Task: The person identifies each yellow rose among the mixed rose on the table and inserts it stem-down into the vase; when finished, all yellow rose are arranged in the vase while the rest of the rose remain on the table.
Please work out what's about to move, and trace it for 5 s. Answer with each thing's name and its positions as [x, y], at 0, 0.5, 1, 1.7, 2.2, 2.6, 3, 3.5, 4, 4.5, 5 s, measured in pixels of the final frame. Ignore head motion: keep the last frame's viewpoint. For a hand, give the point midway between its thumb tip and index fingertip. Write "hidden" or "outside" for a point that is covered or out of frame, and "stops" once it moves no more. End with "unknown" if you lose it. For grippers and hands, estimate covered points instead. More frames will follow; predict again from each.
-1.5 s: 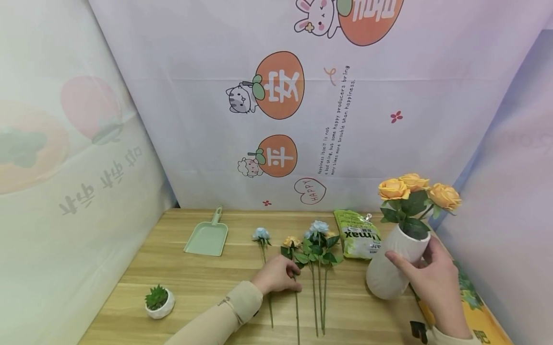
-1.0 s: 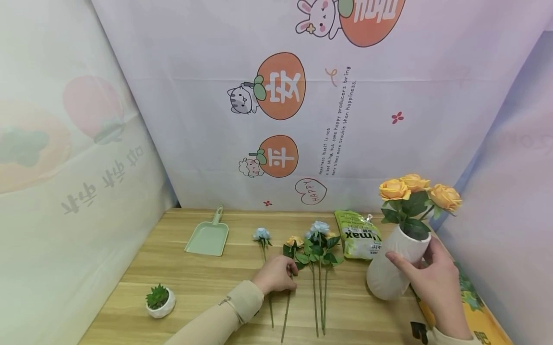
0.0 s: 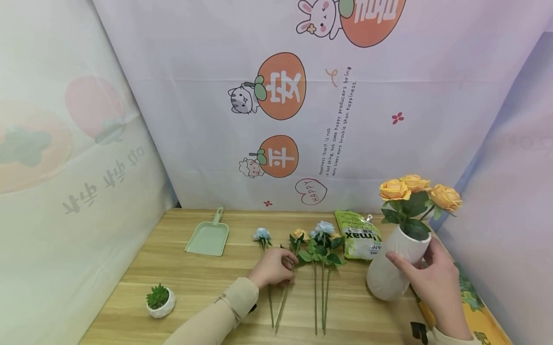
yellow rose: [295, 255] [296, 244] [304, 222] [349, 192] [387, 160] [395, 144] [398, 148] [390, 170] [392, 183] [386, 187] [387, 191]
left hand: [300, 271] [303, 259] [313, 240] [354, 215] [397, 186] [410, 167] [411, 170] [406, 188] [409, 209] [407, 215] [409, 221]

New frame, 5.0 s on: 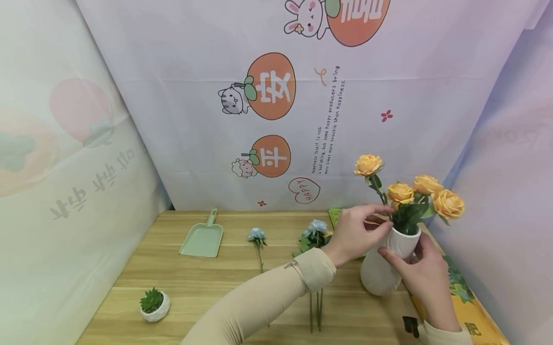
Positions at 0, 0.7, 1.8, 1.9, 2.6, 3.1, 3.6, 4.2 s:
left hand: [399, 218] [397, 224] [345, 225] [340, 228] [334, 257] [338, 274] [334, 277] [334, 281]

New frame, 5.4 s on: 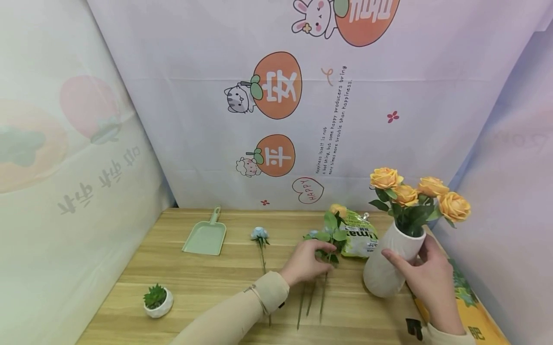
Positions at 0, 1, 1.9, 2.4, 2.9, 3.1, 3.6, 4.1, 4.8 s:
yellow rose: [334, 237] [335, 199] [381, 156] [385, 149] [398, 161] [394, 166] [389, 174] [384, 190] [390, 195]
left hand: [340, 259] [345, 221] [396, 183] [406, 174] [410, 190] [408, 195] [408, 204] [405, 219] [397, 227]

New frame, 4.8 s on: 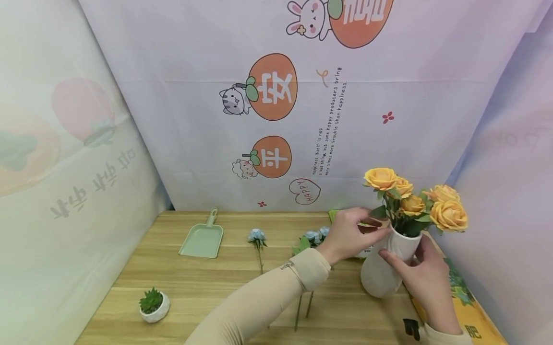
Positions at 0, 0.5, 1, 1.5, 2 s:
left hand: [393, 228] [384, 230] [338, 224] [293, 229] [285, 233]

